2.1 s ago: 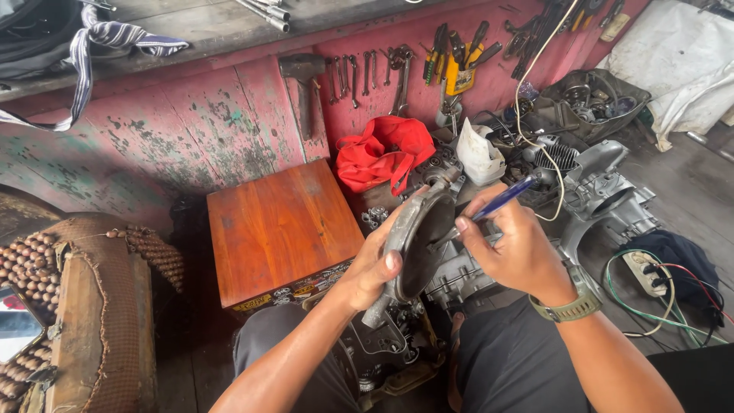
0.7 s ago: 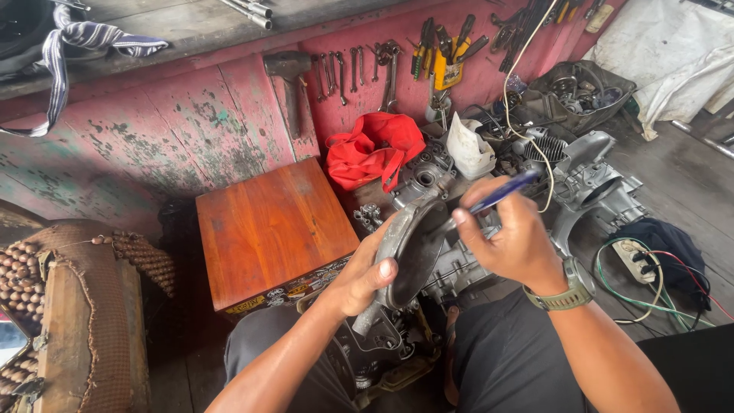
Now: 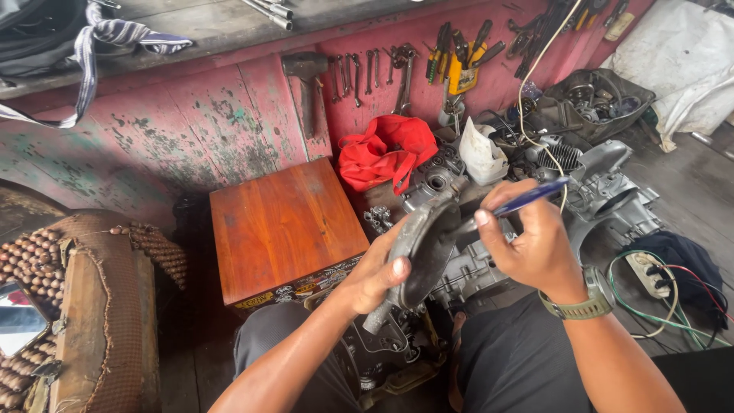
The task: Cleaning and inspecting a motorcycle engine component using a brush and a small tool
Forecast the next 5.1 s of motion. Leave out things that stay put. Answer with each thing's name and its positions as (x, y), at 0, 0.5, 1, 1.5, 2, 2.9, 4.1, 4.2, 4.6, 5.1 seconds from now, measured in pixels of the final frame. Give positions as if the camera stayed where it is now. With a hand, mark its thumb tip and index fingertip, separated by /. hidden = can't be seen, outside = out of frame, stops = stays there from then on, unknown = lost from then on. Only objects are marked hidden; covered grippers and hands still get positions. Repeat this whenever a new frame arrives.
round grey metal engine cover: (424, 249) (419, 254) (419, 245) (418, 248) (411, 238) (397, 224) (390, 216) stops
blue-handled brush: (508, 206) (510, 206) (497, 214) (497, 214) (500, 221) (508, 212) (501, 220) (495, 228) (503, 220) (501, 229)
left hand: (403, 263)/(441, 210) (404, 264)/(442, 212) (400, 262)/(439, 200) (403, 266)/(441, 204) (384, 242)/(427, 209) (363, 228)/(388, 175) (361, 230)/(405, 199) (357, 223)/(400, 193) (357, 228)/(399, 198) (352, 228)/(400, 194)
right hand: (483, 209)/(494, 207) (484, 205)/(495, 205) (476, 219)/(484, 214) (472, 220)/(482, 217) (481, 223)/(482, 218) (501, 214)/(496, 209) (496, 224)/(486, 217) (489, 233)/(484, 227) (496, 225)/(487, 217) (496, 231)/(485, 225)

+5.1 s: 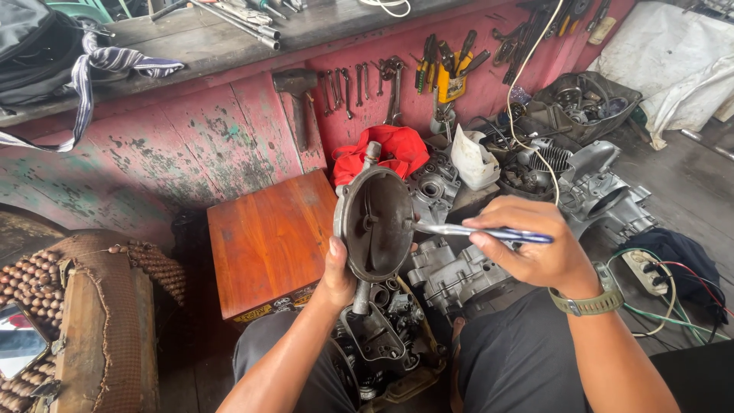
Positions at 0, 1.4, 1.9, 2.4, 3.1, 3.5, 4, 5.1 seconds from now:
round grey metal engine cover: (375, 224) (378, 229) (381, 231) (378, 219) (375, 221) (377, 222) (367, 229) (352, 236)
blue-handled brush: (481, 232) (482, 240) (487, 238) (484, 244) (468, 244) (464, 263) (457, 269) (451, 282)
left hand: (339, 237)/(386, 202) (335, 251)/(384, 195) (338, 255)/(391, 194) (335, 252)/(375, 202) (319, 248)/(361, 212) (331, 247)/(372, 227) (317, 256)/(355, 192) (308, 280)/(340, 197)
right hand: (476, 234)/(466, 228) (476, 241)/(461, 235) (479, 240)/(468, 234) (473, 243)/(462, 236) (462, 250)/(452, 233) (458, 266)/(444, 258) (453, 271)/(436, 263) (446, 279)/(436, 276)

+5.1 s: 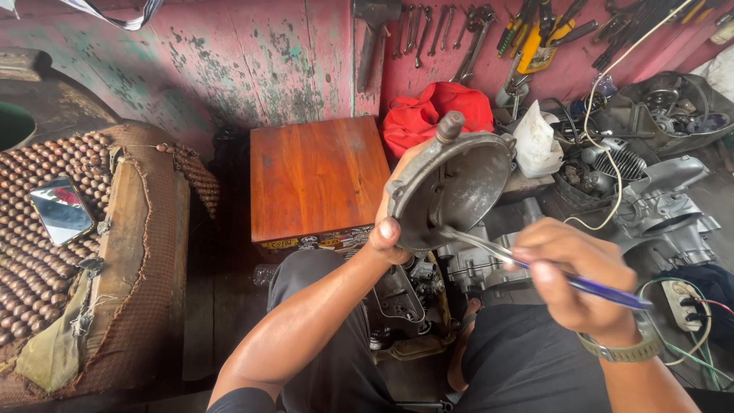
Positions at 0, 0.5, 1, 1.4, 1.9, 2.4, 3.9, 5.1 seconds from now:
round grey metal engine cover: (451, 190) (447, 188) (450, 191) (457, 195) (458, 193) (436, 179) (423, 163) (414, 160)
blue-handled brush: (539, 268) (525, 258) (561, 276) (544, 265) (534, 274) (578, 266) (534, 269) (576, 256)
left hand: (391, 227)/(445, 143) (392, 227)/(447, 129) (393, 224)/(442, 144) (398, 235)/(456, 143) (400, 236)/(454, 145) (382, 219)/(435, 128) (429, 185)/(394, 114) (381, 168)/(392, 120)
right hand: (536, 263)/(519, 257) (520, 261)/(512, 251) (567, 262)/(548, 261) (541, 258)/(525, 251) (528, 275)/(515, 264) (596, 262)/(578, 247) (510, 270)/(500, 261) (553, 242)/(538, 236)

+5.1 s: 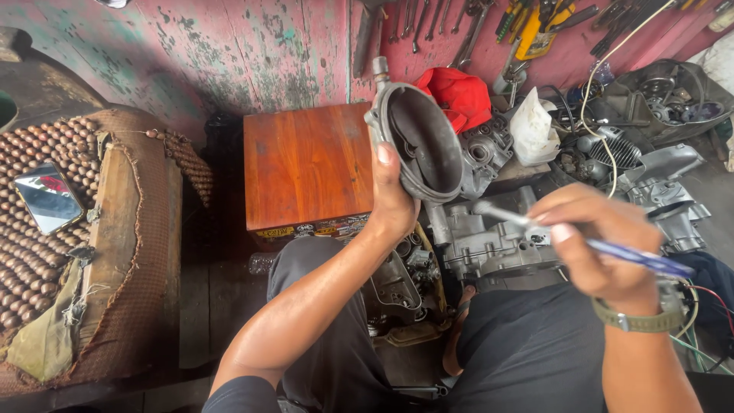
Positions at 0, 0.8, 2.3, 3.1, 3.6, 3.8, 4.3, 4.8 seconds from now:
round grey metal engine cover: (417, 142) (420, 139) (454, 150) (432, 137) (443, 145) stops
blue-handled brush: (581, 241) (538, 266) (576, 220) (477, 207) (472, 216) (465, 229) (515, 228) (516, 220)
left hand: (384, 150)/(395, 101) (364, 154)/(405, 109) (403, 132)/(484, 128) (405, 135)/(455, 155) (410, 141)/(467, 153) (404, 142)/(469, 135) (394, 144)/(469, 144) (431, 143)/(418, 104)
right hand: (558, 227)/(543, 221) (517, 262)/(499, 255) (642, 316)/(558, 178) (492, 224)/(481, 203) (471, 221)/(470, 210) (457, 237)/(463, 238) (475, 225)/(483, 231) (473, 226)/(484, 231)

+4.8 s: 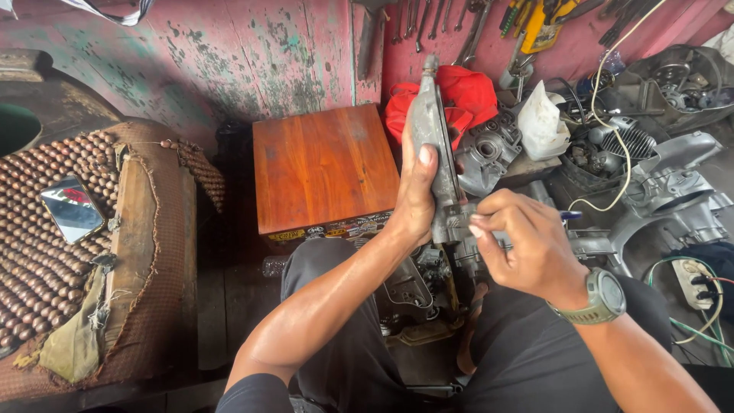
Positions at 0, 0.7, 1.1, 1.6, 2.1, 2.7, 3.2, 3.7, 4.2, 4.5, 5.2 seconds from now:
round grey metal engine cover: (436, 149) (433, 140) (424, 143) (420, 142) (436, 145) (451, 141) (459, 150) stops
blue-handled brush: (516, 218) (526, 200) (552, 203) (535, 199) (491, 195) (500, 194) (558, 199) (559, 212) (548, 219) (542, 223) (537, 215)
left hand: (428, 146)/(416, 108) (459, 141)/(397, 107) (443, 136)/(389, 125) (442, 132)/(386, 131) (437, 137)/(400, 117) (437, 141)/(402, 120) (454, 139)/(412, 126) (449, 137)/(414, 133) (446, 136)/(413, 134) (446, 136)/(413, 134) (446, 135)/(409, 130)
right hand: (473, 226)/(485, 230) (483, 206)/(493, 207) (501, 196)/(506, 201) (487, 200)/(489, 206) (492, 200)/(494, 202) (502, 197)/(508, 197) (515, 193)/(520, 203) (505, 201)/(513, 216) (500, 203)/(509, 219) (500, 204)/(508, 221) (507, 199)/(511, 213)

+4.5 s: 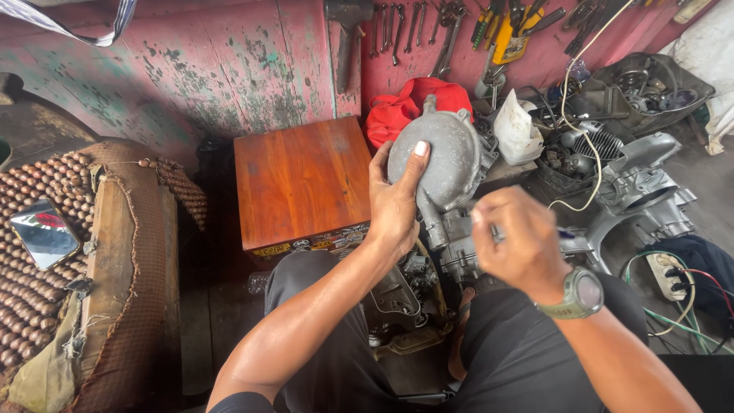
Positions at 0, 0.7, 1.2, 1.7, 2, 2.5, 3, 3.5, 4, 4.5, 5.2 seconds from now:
blue-handled brush: (516, 224) (512, 216) (500, 206) (482, 211) (481, 210) (481, 208) (482, 207) (500, 212) (504, 214) (527, 214) (524, 203)
left hand: (422, 144)/(392, 144) (422, 144)/(387, 140) (422, 146)/(388, 140) (417, 144)/(393, 144) (416, 143)/(392, 144) (418, 142)/(390, 139) (418, 141)/(392, 138) (408, 141)/(381, 134) (404, 143)/(377, 132) (405, 145)/(371, 129) (413, 148)/(375, 124)
right hand: (476, 208)/(484, 224) (483, 202)/(487, 215) (492, 200)/(496, 212) (474, 210)/(483, 218) (475, 209)/(483, 218) (476, 207)/(481, 213) (478, 206)/(484, 216) (490, 216)/(494, 214) (484, 206)/(489, 218) (490, 207)/(499, 219) (517, 201)/(523, 214)

